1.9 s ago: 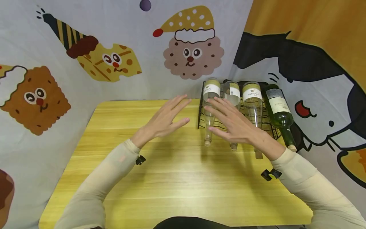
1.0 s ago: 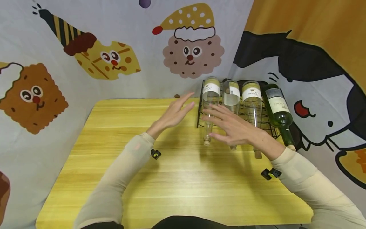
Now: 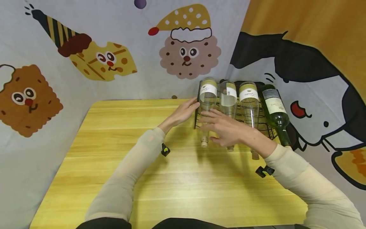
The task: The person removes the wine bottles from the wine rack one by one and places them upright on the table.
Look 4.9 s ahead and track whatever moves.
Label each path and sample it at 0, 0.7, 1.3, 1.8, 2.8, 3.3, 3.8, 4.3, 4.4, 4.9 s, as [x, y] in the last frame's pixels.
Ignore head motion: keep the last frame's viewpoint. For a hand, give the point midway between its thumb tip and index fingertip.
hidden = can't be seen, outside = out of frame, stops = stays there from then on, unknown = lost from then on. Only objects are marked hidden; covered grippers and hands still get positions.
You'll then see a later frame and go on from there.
clear glass wine bottle with cork: [207, 108] [207, 108] [207, 108] [207, 108] [206, 107] [209, 104] [214, 99] [216, 98] [217, 98] [218, 103]
right hand: [206, 135] [205, 139] [205, 139] [205, 137] [204, 130] [209, 122] [216, 112] [224, 107] [220, 107] [225, 105]

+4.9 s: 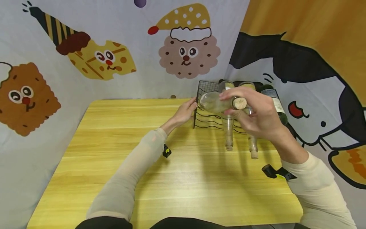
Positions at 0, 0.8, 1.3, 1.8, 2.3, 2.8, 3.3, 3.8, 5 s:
clear glass wine bottle with cork: [218, 102] [212, 116] [205, 126] [201, 132] [200, 134] [199, 136] stops
right hand: [225, 104] [221, 104] [210, 110] [204, 113] [203, 113] [202, 115] [203, 115] [204, 116] [217, 108]

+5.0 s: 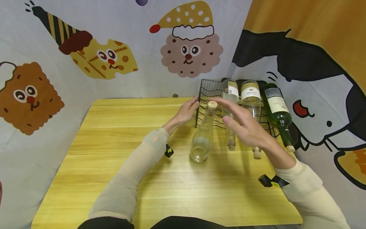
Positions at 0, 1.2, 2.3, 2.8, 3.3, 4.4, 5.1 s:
right hand: [219, 108] [276, 94] [296, 105] [292, 108] [289, 108] stops

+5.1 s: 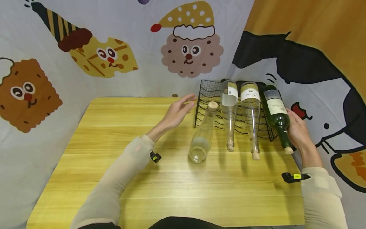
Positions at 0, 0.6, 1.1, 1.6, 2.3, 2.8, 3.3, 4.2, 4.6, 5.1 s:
clear glass wine bottle with cork: [202, 137] [202, 137] [202, 137] [202, 137] [202, 136] [202, 137] [199, 136] [175, 122] [159, 115] [141, 108]
left hand: [196, 98] [199, 102] [207, 111] [213, 116] [214, 117] [214, 115] [211, 114] [179, 94] [158, 85] [136, 77]

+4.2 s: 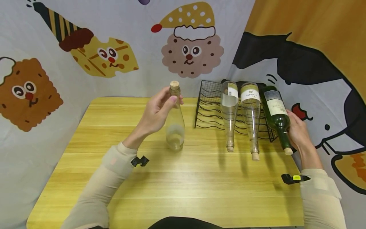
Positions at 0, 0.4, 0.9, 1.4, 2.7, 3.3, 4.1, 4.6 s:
clear glass wine bottle with cork: [175, 122] [159, 114] [141, 108] [128, 104] [107, 99] [104, 100] stops
left hand: [179, 94] [158, 85] [136, 77] [117, 70] [90, 66] [87, 67] stops

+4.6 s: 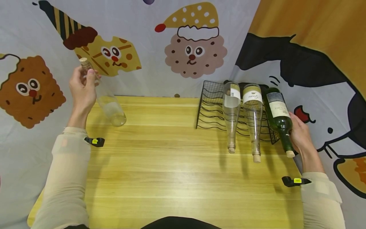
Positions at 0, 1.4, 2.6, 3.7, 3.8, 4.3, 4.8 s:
left hand: [92, 67] [85, 64] [138, 72] [195, 96] [199, 97] [205, 98] [206, 96]

